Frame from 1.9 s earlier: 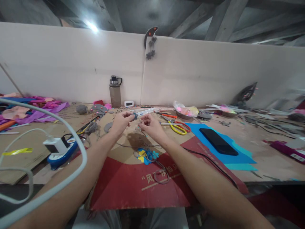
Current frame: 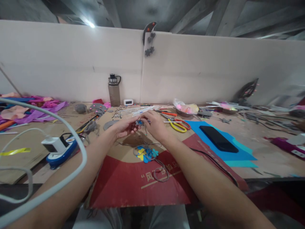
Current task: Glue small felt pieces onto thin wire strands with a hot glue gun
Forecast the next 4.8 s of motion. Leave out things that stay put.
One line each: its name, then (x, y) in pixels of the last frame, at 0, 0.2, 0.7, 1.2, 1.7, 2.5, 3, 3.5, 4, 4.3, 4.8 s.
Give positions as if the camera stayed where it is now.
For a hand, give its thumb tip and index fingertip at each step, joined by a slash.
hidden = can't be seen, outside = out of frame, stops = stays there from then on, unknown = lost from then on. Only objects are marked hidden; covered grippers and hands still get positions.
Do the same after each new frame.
small blue felt piece: (139, 123) (141, 124) (142, 118) (140, 116) (132, 113) (131, 112) (142, 117) (140, 127) (141, 119) (143, 122) (135, 124)
thin gray wire strand: (146, 132) (147, 133) (148, 131) (147, 131) (140, 127) (137, 126) (150, 132) (147, 135) (146, 133) (145, 135) (144, 136)
left hand: (140, 116)/(141, 121) (140, 117)/(140, 122) (141, 118)/(142, 122) (140, 116)/(140, 119) (133, 113)/(130, 115) (133, 113)/(129, 113) (140, 116)/(142, 116) (142, 123)/(141, 125) (141, 118)/(138, 119) (140, 114)/(142, 120) (141, 121)/(138, 124)
right hand: (143, 119)/(140, 120) (143, 119)/(140, 120) (146, 117)/(144, 118) (144, 118)/(142, 119) (146, 115)/(147, 120) (151, 116)/(151, 115) (145, 117)/(145, 117) (142, 123)/(140, 124) (145, 117)/(144, 119) (143, 118)/(143, 121) (140, 121)/(140, 123)

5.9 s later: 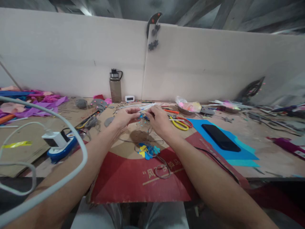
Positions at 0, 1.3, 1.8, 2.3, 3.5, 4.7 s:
left hand: (142, 114)/(140, 111) (147, 119)/(148, 115) (147, 117)/(147, 116) (142, 114)/(143, 117) (142, 111)/(141, 111) (142, 112)/(141, 115)

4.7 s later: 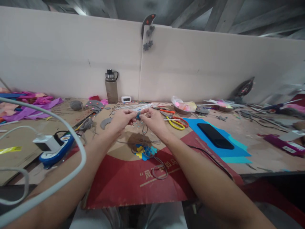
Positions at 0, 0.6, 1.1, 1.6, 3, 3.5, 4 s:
small blue felt piece: (138, 116) (120, 107) (95, 102) (103, 98) (114, 100) (115, 103) (125, 108)
thin gray wire strand: (144, 130) (141, 127) (127, 109) (130, 132) (117, 122) (124, 102) (114, 127)
left hand: (139, 113)/(138, 116) (119, 105)/(118, 106) (93, 101)/(93, 101) (101, 97)/(101, 97) (111, 98)/(112, 99) (113, 101)/(113, 102) (124, 106)/(123, 107)
right hand: (141, 116)/(141, 115) (139, 117)/(141, 119) (157, 102)/(155, 108) (183, 151)/(175, 140) (130, 122)/(129, 124) (134, 109)/(132, 110) outside

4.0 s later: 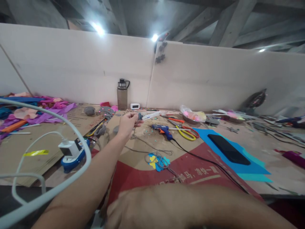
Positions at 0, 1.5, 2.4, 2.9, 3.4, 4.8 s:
small blue felt piece: (140, 116) (124, 105) (148, 115) (150, 117) (152, 119) (132, 111)
thin gray wire strand: (133, 135) (154, 138) (148, 136) (158, 139) (160, 141) (139, 129)
left hand: (139, 114)/(138, 115) (121, 105)/(121, 105) (146, 115)/(146, 114) (151, 116)/(149, 117) (152, 117)/(152, 117) (131, 109)/(131, 110)
right hand: outside (151, 119)/(148, 124) (148, 122)/(155, 114) (154, 117)/(155, 117) (155, 118)/(154, 119) (164, 132)/(165, 133)

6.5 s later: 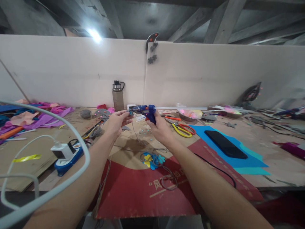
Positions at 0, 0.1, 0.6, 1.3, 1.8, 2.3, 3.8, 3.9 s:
blue hot glue gun: (146, 111) (146, 111) (146, 112) (146, 112) (146, 112) (145, 112) (153, 127) (153, 127)
right hand: (149, 120)/(147, 112) (149, 120)/(147, 112) (149, 120)/(147, 112) (149, 121)/(147, 113) (148, 121)/(147, 114) (149, 121)/(147, 114) (155, 125)/(158, 127) (155, 124)/(158, 126)

